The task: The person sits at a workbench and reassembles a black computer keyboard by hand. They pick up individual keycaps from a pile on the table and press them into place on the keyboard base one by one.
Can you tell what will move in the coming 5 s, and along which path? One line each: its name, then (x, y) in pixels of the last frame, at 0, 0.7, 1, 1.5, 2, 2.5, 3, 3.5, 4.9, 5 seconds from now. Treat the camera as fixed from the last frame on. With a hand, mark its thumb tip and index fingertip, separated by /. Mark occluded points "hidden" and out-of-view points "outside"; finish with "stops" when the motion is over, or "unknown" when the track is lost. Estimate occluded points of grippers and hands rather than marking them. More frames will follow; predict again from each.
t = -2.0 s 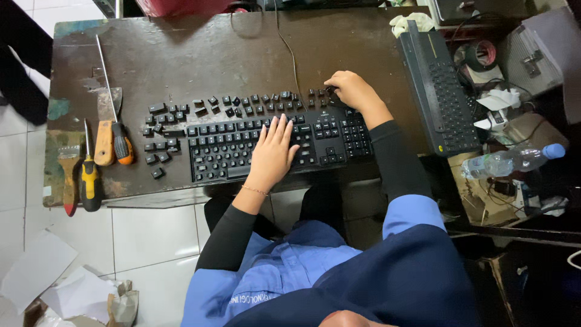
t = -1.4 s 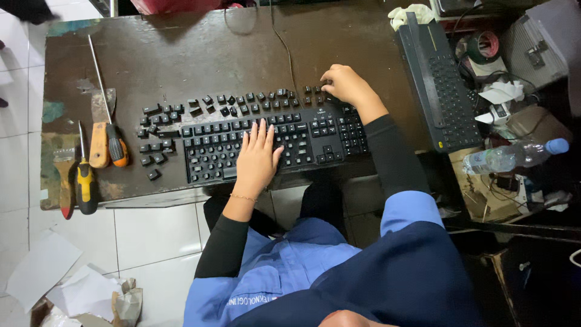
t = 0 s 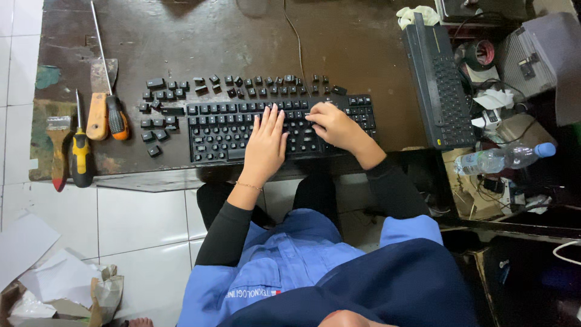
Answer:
black keycap: (325, 79) (325, 79) (325, 79) (325, 79) (325, 79) (324, 77) (300, 120) (301, 120) hidden hidden
left hand: (286, 134)/(284, 111) (291, 138)/(290, 115) (304, 149)/(310, 128) (304, 147)/(309, 127) (303, 147)/(309, 127) (282, 138)/(286, 117) (281, 138)/(285, 119) (289, 141)/(293, 123) stops
right hand: (312, 124)/(308, 119) (314, 125)/(311, 126) (314, 128)/(309, 128) (313, 128)/(308, 126) (334, 81)/(329, 82) (326, 80)/(325, 76) (303, 123)/(301, 121) (303, 125)/(307, 129) (302, 126)/(303, 125) (302, 126)/(302, 120)

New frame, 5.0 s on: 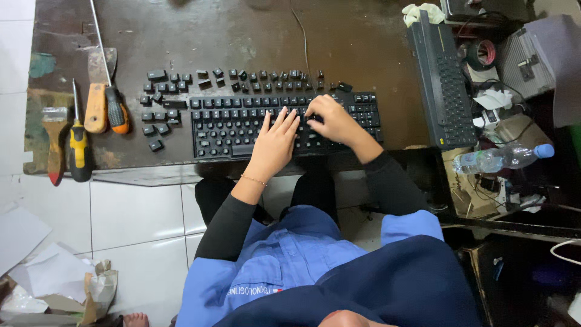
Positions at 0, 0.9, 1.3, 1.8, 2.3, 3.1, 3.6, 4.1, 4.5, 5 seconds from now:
black keycap: (320, 74) (320, 74) (320, 74) (320, 74) (319, 73) (300, 116) (297, 120) hidden hidden hidden
left hand: (295, 137)/(300, 119) (287, 137)/(298, 123) (296, 137)/(307, 123) (294, 141)/(305, 124) (269, 132)/(279, 114) (273, 134)/(281, 123) (285, 139)/(293, 122) (287, 141)/(297, 125) (286, 143)/(296, 127) (282, 137)/(289, 120)
right hand: (307, 122)/(308, 115) (308, 119)/(313, 121) (308, 125)/(309, 125) (315, 122)/(309, 124) (322, 73)/(319, 71) (300, 119)/(302, 118) (299, 122)/(299, 122) (299, 125)/(299, 122) (299, 128)/(297, 124) (308, 76)/(308, 73)

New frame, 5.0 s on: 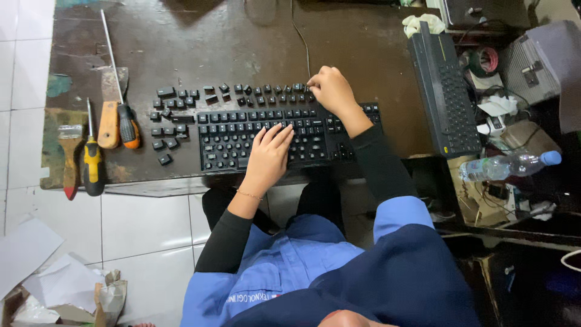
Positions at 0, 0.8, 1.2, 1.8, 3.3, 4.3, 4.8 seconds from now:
black keycap: (308, 88) (312, 78) (294, 129) (294, 129) hidden hidden hidden
left hand: (286, 149)/(294, 133) (273, 148)/(280, 132) (274, 149)/(281, 132) (278, 149)/(285, 133) (287, 156)/(293, 140) (283, 156)/(291, 140) (270, 151)/(276, 134)
right hand: (312, 89)/(312, 86) (308, 82)/(312, 77) (296, 134)/(294, 128) (294, 134)/(300, 137) (295, 140)/(296, 139) (302, 89)/(300, 82) (300, 90)/(300, 81)

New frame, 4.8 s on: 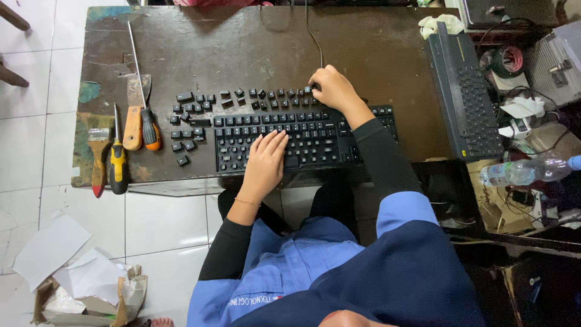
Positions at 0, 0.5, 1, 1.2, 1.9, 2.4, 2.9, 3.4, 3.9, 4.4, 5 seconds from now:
black keycap: (314, 87) (313, 87) (312, 85) (313, 83) (297, 131) (298, 132) stops
right hand: (313, 93)/(313, 85) (315, 84)/(312, 84) (312, 90)/(311, 84) (314, 86)/(312, 81) (304, 135)/(300, 136) stops

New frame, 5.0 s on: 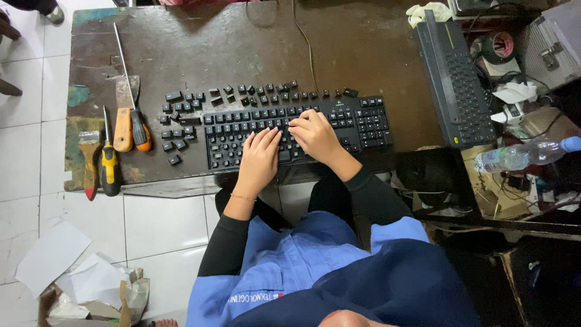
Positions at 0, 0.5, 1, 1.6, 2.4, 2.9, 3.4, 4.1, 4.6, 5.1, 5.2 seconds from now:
black keycap: (293, 84) (293, 84) (293, 84) (293, 81) (280, 127) (279, 129) hidden hidden hidden hidden hidden
black keycap: (281, 88) (281, 88) (281, 88) (281, 88) (281, 88) (281, 88) (281, 88) (281, 88) (285, 86) (270, 130) (269, 130)
left hand: (277, 149)/(281, 134) (279, 149)/(284, 134) (283, 151)/(288, 137) (270, 150)/(274, 134) (267, 150)/(270, 134) (270, 150)/(273, 135) (273, 152)/(279, 136) (270, 149)/(274, 132) (260, 148)/(262, 131) stops
right hand: (291, 129)/(291, 131) (292, 131)/(290, 132) (293, 136)/(288, 134) (296, 86)/(293, 78) (283, 132)/(281, 129) (282, 133)/(283, 134) (284, 136)/(284, 136) (290, 88)/(287, 81) (283, 92)/(282, 84) (273, 133)/(273, 134) (272, 132)/(271, 133)

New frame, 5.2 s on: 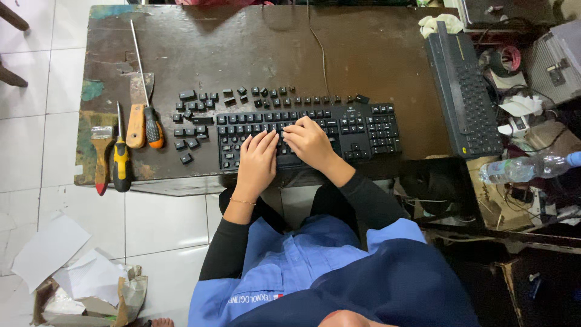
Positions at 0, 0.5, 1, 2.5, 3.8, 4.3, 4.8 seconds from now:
black keycap: (292, 89) (292, 89) (292, 89) (292, 89) (291, 85) (282, 105) (274, 123)
left hand: (275, 152)/(279, 137) (278, 151)/(284, 137) (278, 151)/(284, 138) (271, 150)/(275, 135) (268, 153)/(272, 138) (267, 142)/(265, 125) (273, 128)/(269, 117)
right hand: (285, 135)/(284, 136) (286, 136)/(285, 137) (286, 139)/(284, 137) (285, 135)/(287, 137) (294, 90)/(290, 82) (284, 112)/(278, 100) (274, 128)/(269, 124)

